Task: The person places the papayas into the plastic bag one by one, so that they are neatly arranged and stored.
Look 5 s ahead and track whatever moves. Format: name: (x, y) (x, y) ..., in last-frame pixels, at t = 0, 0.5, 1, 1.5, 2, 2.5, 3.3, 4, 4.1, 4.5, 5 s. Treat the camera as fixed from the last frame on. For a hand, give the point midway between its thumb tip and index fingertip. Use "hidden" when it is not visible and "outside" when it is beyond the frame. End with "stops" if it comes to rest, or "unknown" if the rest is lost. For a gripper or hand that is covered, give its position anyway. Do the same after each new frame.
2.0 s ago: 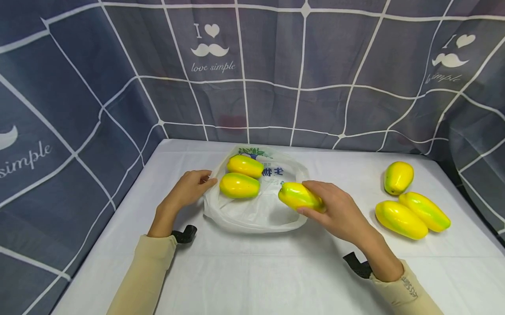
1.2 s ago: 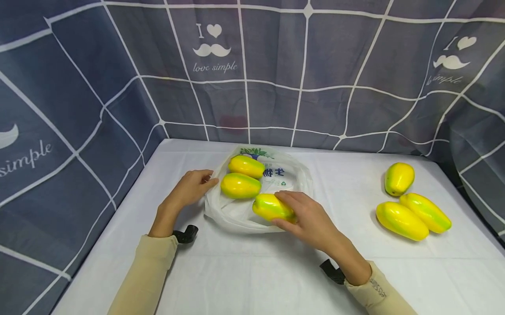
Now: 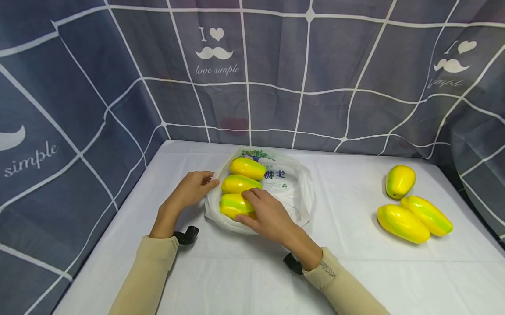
right hand: (236, 208) (236, 210) (235, 210) (235, 210) (237, 208) (244, 206) (316, 203) (374, 215) (379, 217) (394, 221) (401, 222)

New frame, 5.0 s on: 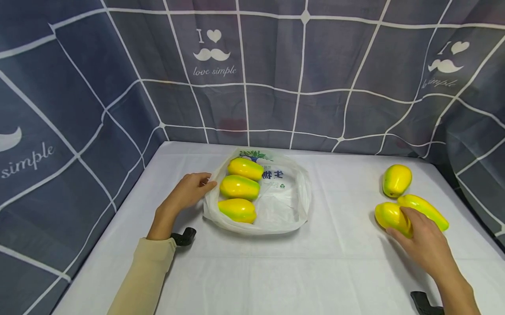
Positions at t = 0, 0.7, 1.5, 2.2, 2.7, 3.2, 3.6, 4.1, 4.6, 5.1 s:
yellow-green papaya: (398, 221) (398, 220) (396, 220) (386, 221) (370, 217) (351, 211) (343, 205) (322, 192) (299, 184) (282, 180)
right hand: (398, 221) (403, 222) (402, 223) (388, 219) (374, 217) (355, 212) (345, 207) (326, 194) (302, 187) (283, 182)

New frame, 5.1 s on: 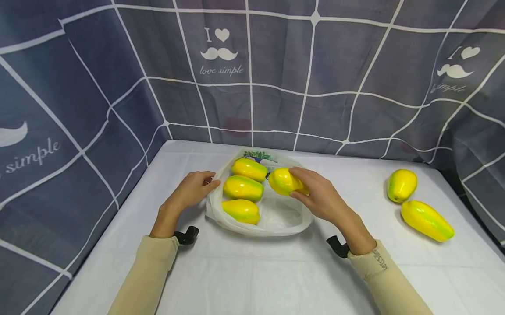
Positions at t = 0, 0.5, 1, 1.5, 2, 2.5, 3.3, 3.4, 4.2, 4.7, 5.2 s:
yellow-green papaya: (289, 182) (280, 180) (278, 179) (283, 179) stops
right hand: (289, 184) (279, 181) (275, 180) (280, 180) (281, 180) unknown

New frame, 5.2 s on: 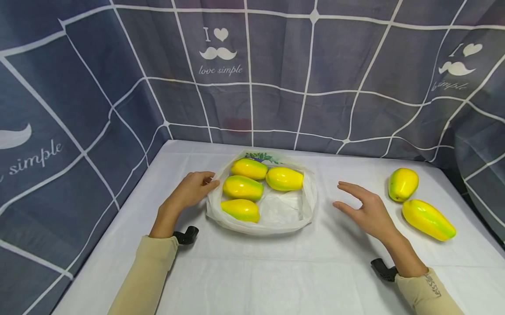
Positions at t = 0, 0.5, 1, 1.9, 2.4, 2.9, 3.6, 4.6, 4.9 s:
yellow-green papaya: (428, 220) (428, 220) (428, 220) (428, 220) (427, 219) (427, 220) (427, 220) (424, 217) (413, 214)
right hand: (337, 196) (372, 202) (409, 204) (431, 211) (429, 214) (430, 213) (429, 214) (425, 211) (414, 210)

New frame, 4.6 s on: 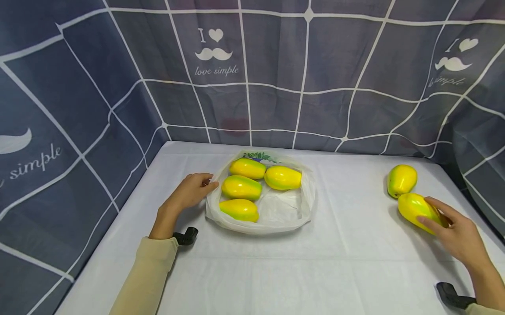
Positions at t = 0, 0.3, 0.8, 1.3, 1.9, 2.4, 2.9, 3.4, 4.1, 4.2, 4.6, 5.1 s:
yellow-green papaya: (422, 214) (410, 211) (378, 208) (346, 200) (317, 194) (297, 192) (282, 189) (280, 192) (281, 195) stops
right hand: (424, 207) (413, 207) (379, 206) (345, 201) (315, 195) (294, 194) (276, 190) (277, 191) stops

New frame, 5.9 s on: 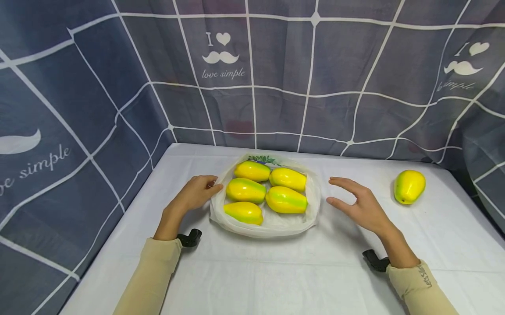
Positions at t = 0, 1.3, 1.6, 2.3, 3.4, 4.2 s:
yellow-green papaya: (410, 186) (410, 186) (410, 187) (409, 186) (405, 196) (405, 198)
right hand: (329, 192) (408, 186) (411, 182) (409, 182) (402, 186) (405, 188)

